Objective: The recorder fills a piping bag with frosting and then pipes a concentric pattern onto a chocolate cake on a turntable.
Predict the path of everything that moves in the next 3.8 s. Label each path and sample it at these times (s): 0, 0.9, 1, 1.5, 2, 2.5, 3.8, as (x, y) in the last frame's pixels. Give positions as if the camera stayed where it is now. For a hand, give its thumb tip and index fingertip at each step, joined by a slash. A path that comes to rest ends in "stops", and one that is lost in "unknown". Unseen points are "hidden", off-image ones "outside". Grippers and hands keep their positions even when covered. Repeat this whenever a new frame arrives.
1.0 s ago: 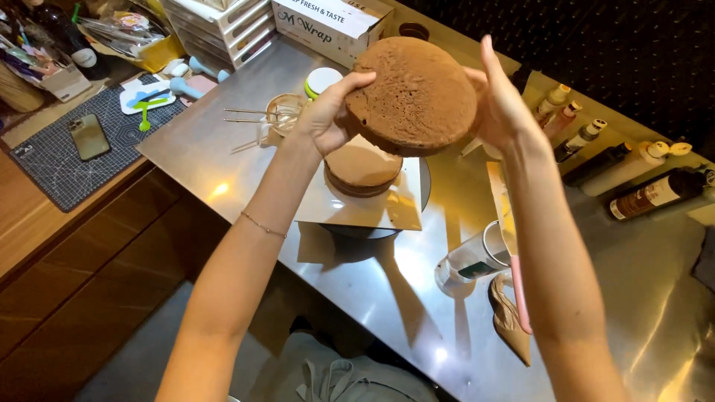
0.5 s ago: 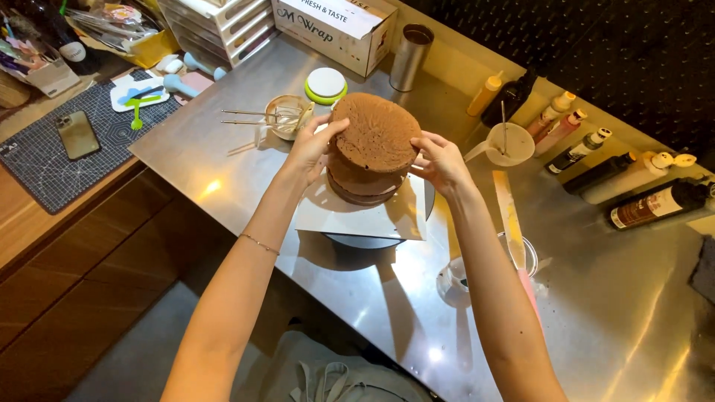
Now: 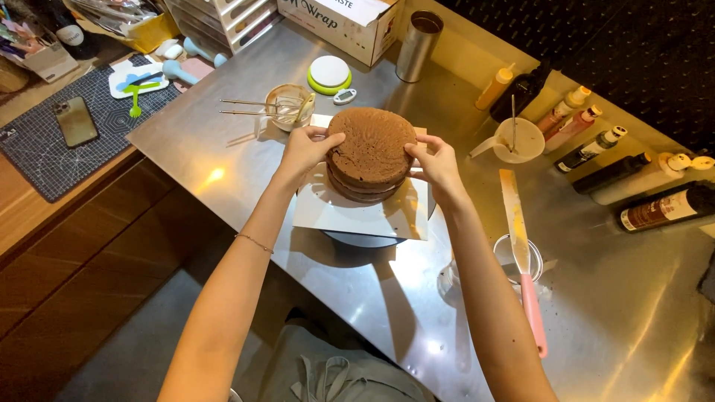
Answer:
left hand: (341, 136)/(334, 135) (334, 135)/(321, 124) (320, 121)/(318, 115) (335, 100)/(339, 99) (357, 117)/(352, 101) (355, 137)/(350, 120) (336, 161)/(333, 138)
right hand: (409, 145)/(412, 138) (412, 154)/(419, 144) (428, 149)/(431, 143) (409, 106)/(406, 103) (387, 124)/(390, 110) (375, 132)/(383, 112) (405, 173)/(409, 154)

